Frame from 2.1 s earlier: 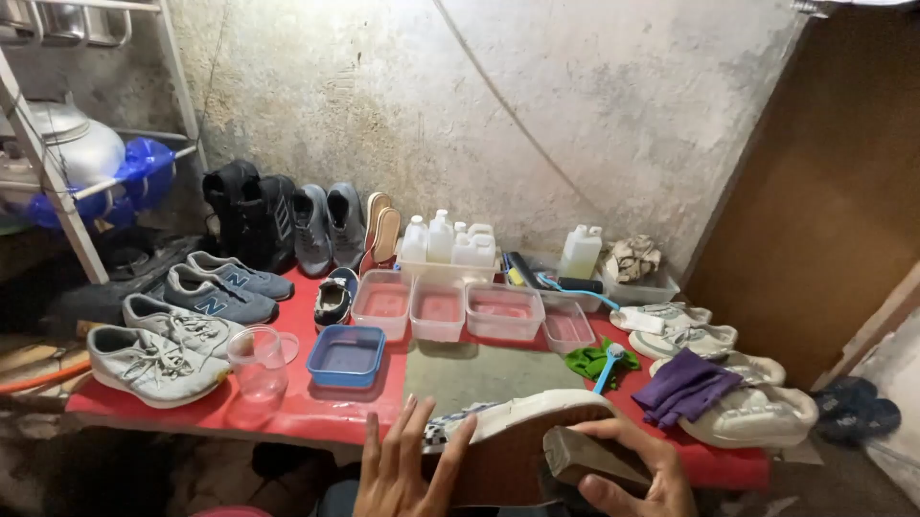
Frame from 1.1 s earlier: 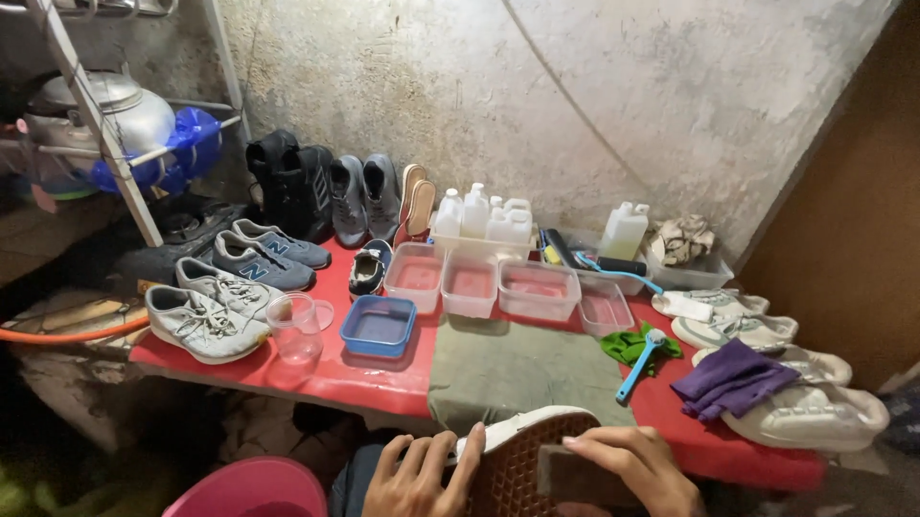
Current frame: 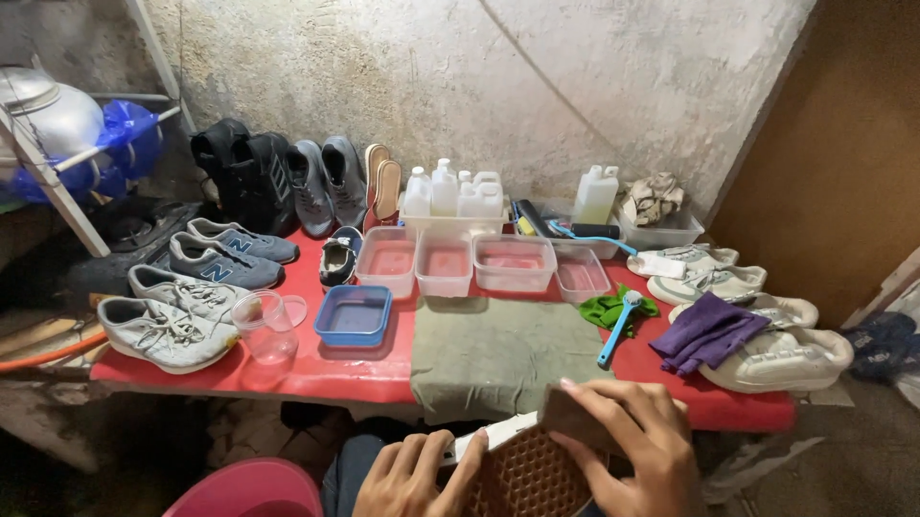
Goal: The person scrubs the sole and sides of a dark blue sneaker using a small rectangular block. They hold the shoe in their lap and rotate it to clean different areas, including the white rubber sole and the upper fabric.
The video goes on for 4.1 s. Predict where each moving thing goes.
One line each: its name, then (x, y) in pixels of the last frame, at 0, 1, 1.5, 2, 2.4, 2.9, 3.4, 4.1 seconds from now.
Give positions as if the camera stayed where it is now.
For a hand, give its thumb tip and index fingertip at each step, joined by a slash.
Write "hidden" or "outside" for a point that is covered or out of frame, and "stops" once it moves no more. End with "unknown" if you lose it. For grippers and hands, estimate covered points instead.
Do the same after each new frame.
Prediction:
blue checkered sneaker with brown waffle sole: (510, 471) (494, 428) (501, 450) (497, 462) (494, 451) (503, 434) (468, 431) (480, 420)
dark rectangular scrub brush: (582, 419) (601, 444) (623, 435) (633, 447) (637, 450) (600, 477) (632, 489) (611, 436)
left hand: (454, 460)/(482, 432) (476, 480)/(450, 401) (453, 467)/(482, 423) (443, 452)/(516, 429) (446, 447)/(506, 420) (439, 446)/(468, 405) (450, 433)/(470, 428) (451, 458)/(448, 406)
right hand: (558, 430)/(567, 384) (563, 449)/(584, 405) (581, 444)/(610, 394) (595, 463)/(622, 405) (599, 465)/(623, 415) (568, 506)/(577, 443) (642, 515)/(624, 453) (580, 439)/(604, 397)

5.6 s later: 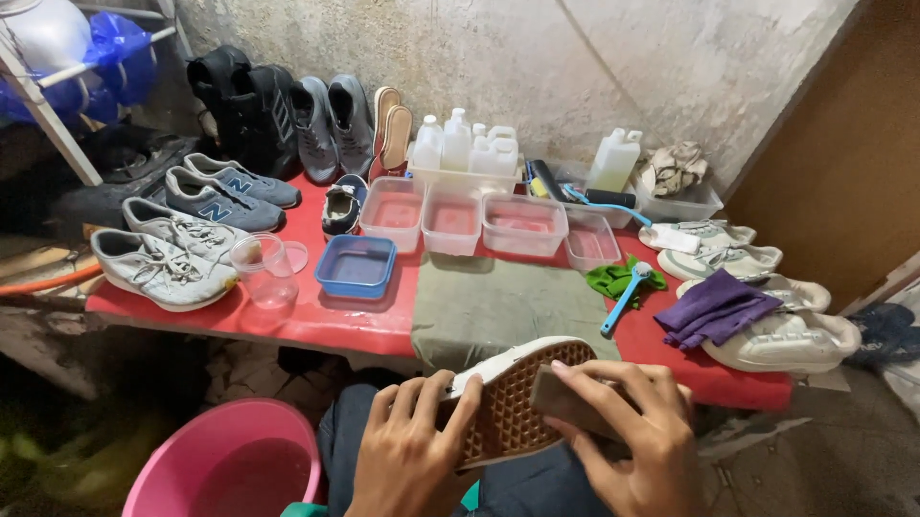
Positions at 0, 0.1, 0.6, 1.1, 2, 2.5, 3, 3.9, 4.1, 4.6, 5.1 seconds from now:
blue checkered sneaker with brown waffle sole: (503, 404) (503, 405) (502, 406) (504, 419) (509, 429) (514, 426) (511, 428) (512, 429) (513, 429) (515, 431) (524, 432)
dark rectangular scrub brush: (578, 401) (547, 453) (556, 434) (579, 412) (589, 416) (596, 411) (588, 419) (600, 407) (610, 391) (609, 415) (636, 401)
left hand: (482, 432)/(476, 378) (474, 443)/(480, 381) (473, 444)/(481, 384) (486, 434)/(488, 389) (484, 453)/(494, 397) (475, 457)/(492, 396) (474, 454)/(493, 397) (489, 444)/(483, 394) (468, 432)/(487, 396) (480, 463)/(488, 398) (468, 421)/(491, 400)
right hand: (555, 418)/(558, 369) (532, 485)/(522, 419) (537, 460)/(530, 397) (541, 421)/(560, 378) (551, 431)/(566, 375) (562, 418)/(578, 365) (548, 436)/(561, 376) (562, 421)/(578, 356) (574, 411)/(585, 346) (576, 427)/(582, 362) (597, 411)/(619, 349)

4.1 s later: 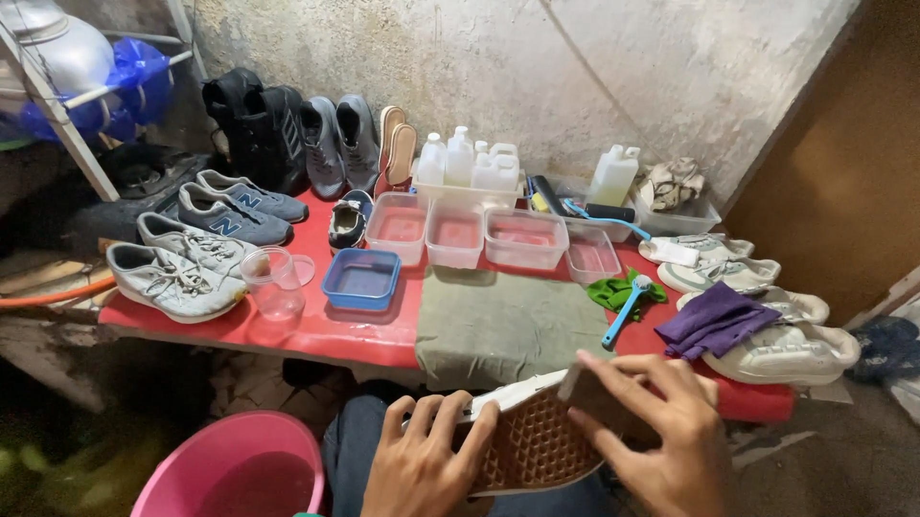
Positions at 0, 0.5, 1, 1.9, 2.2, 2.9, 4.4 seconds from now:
dark rectangular scrub brush: (608, 398) (608, 421) (634, 407) (607, 423) (612, 411) (547, 462) (643, 384)
left hand: (472, 438)/(490, 403) (483, 469)/(491, 405) (472, 427)/(494, 407) (512, 473)/(494, 406) (473, 425)/(495, 411) (476, 433)/(487, 397) (476, 477)/(486, 397)
right hand: (574, 418)/(584, 354) (576, 433)/(581, 370) (597, 418)/(616, 357) (573, 443)/(580, 380) (580, 423)/(589, 365) (522, 488)/(512, 427) (612, 393)/(630, 336)

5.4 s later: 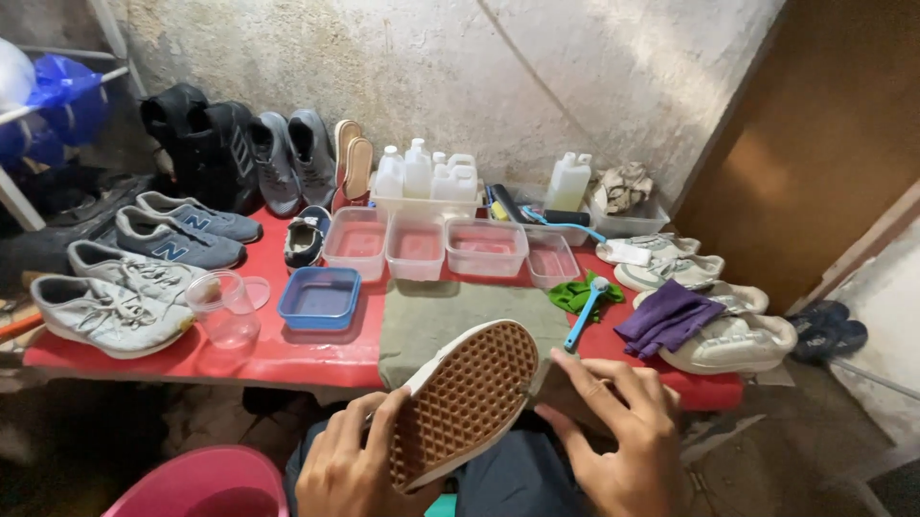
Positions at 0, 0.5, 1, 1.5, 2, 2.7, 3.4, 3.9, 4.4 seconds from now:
blue checkered sneaker with brown waffle sole: (448, 408) (450, 410) (451, 408) (445, 402) (449, 398) (450, 404) (464, 410) (477, 426) (478, 425)
dark rectangular scrub brush: (575, 398) (559, 430) (550, 454) (526, 462) (536, 439) (521, 435) (507, 468) (531, 446) (569, 409)
left hand: (437, 458)/(403, 390) (442, 453)/(405, 385) (433, 456)/(404, 384) (442, 456)/(400, 383) (437, 445)/(403, 372) (453, 463)/(409, 384) (454, 467)/(416, 390) (446, 478)/(440, 403) (443, 450)/(452, 406)
right hand: (545, 406)/(555, 352) (520, 440)/(531, 386) (510, 471)/(521, 407) (480, 470)/(499, 412) (498, 445)/(519, 391) (481, 434)/(502, 386) (475, 489)/(474, 426) (501, 469)/(502, 403) (528, 414)/(553, 367)

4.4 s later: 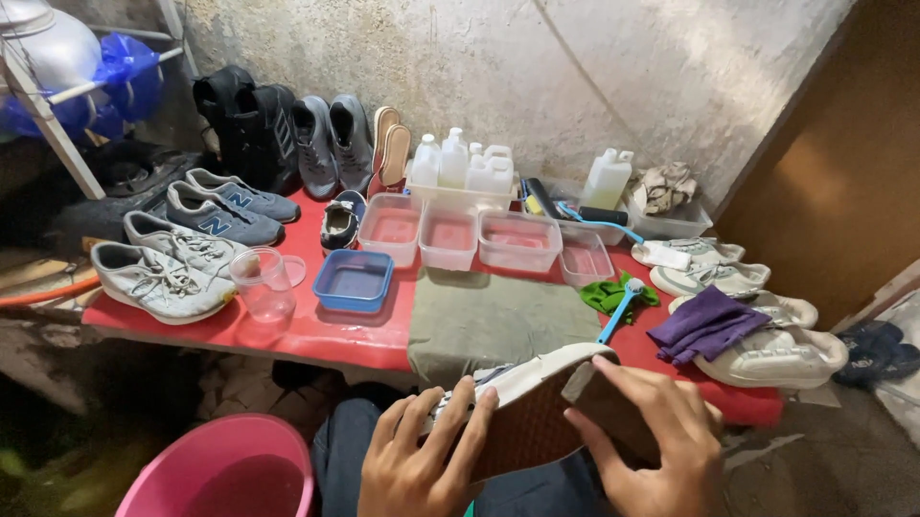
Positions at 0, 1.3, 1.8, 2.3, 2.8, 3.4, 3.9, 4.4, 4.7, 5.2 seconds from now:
blue checkered sneaker with brown waffle sole: (517, 415) (499, 423) (501, 433) (513, 441) (519, 442) (512, 439) (517, 433) (515, 436) (507, 423) (508, 431)
dark rectangular scrub brush: (611, 406) (646, 449) (616, 469) (629, 466) (595, 466) (585, 454) (614, 441) (569, 456) (602, 435) (599, 443)
left hand: (482, 436)/(491, 394) (498, 444)/(521, 423) (503, 443)/(525, 432) (501, 452)/(519, 431) (510, 447)/(531, 434) (509, 444)/(531, 431) (495, 435)/(511, 418) (508, 448)/(528, 427) (488, 443)/(508, 410) (479, 445)/(505, 412)
right hand: (567, 408)/(597, 363) (599, 449)/(638, 382) (567, 481)/(582, 429) (596, 486)/(602, 424) (557, 487)/(566, 425) (554, 475)/(563, 416) (588, 472)/(593, 403) (547, 486)/(547, 419) (575, 463)/(577, 396) (581, 475)/(573, 403)

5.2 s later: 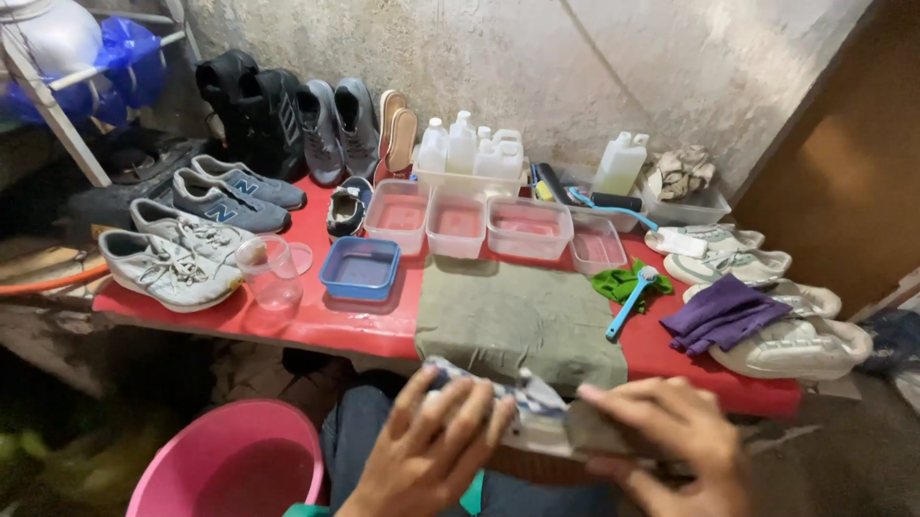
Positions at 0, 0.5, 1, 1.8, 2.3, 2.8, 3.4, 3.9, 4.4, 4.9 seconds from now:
blue checkered sneaker with brown waffle sole: (515, 419) (511, 398) (512, 403) (499, 379) (517, 392) (525, 368) (525, 383) (513, 392) (516, 394) (523, 392)
dark rectangular scrub brush: (609, 432) (637, 400) (588, 425) (660, 381) (676, 386) (641, 383) (599, 398) (585, 406) (598, 401) (654, 392)
left hand: (484, 434)/(511, 400) (482, 414)/(500, 384) (487, 423)/(508, 394) (456, 390)/(470, 369) (450, 401)/(463, 364) (508, 422)/(458, 339) (524, 456)/(512, 397) (532, 456)/(496, 371) (533, 460)/(495, 368) (533, 464)/(498, 370)
right hand: (590, 464)/(583, 391) (609, 426)/(611, 361) (564, 455)/(562, 385) (628, 401)/(640, 347) (643, 401)/(661, 344) (601, 394)/(658, 349) (571, 401)/(588, 359) (550, 414)/(572, 361) (559, 404)/(586, 364) (615, 395)/(657, 348)

